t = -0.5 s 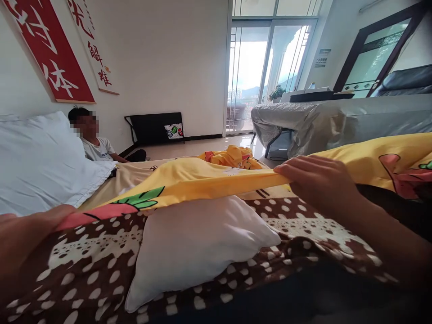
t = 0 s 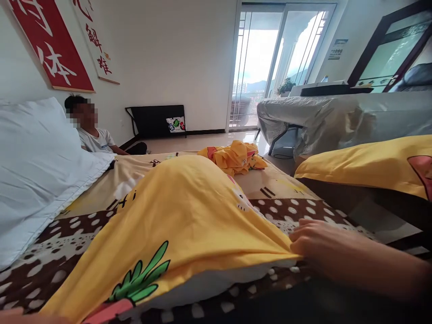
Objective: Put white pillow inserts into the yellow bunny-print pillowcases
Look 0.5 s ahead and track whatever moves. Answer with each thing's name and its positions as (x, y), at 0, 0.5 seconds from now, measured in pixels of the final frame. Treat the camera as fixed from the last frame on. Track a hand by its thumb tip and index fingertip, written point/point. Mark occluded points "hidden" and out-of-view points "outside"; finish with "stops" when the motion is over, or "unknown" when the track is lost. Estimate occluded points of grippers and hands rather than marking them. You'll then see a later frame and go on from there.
yellow bunny-print pillowcase: (186, 171) (182, 162)

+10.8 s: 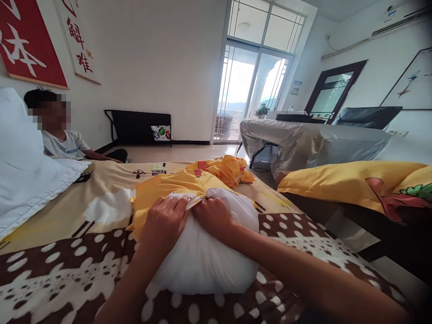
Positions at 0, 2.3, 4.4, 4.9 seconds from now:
white pillow insert: (206, 248) hidden hidden (52, 196)
yellow bunny-print pillowcase: (172, 191) (194, 185) (139, 190) (193, 194)
left hand: (185, 203)/(187, 199) (201, 214)/(201, 219) (176, 205)/(179, 205) unknown

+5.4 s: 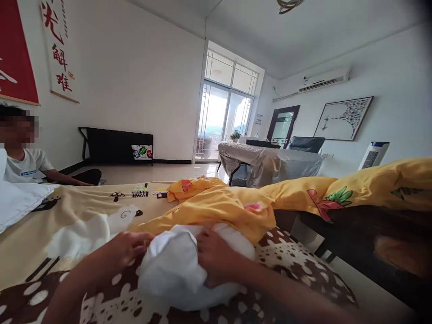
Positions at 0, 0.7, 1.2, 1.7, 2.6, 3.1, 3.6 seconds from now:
white pillow insert: (186, 265) hidden hidden (188, 281) (204, 271) (195, 240) (190, 229)
yellow bunny-print pillowcase: (216, 212) (231, 239) (238, 256) (213, 222) (217, 224) (210, 202) (202, 182)
left hand: (152, 235)/(153, 234) (190, 225)/(189, 206) (201, 226)/(199, 216) (154, 210)/(148, 217) (173, 241)/(183, 235) unknown

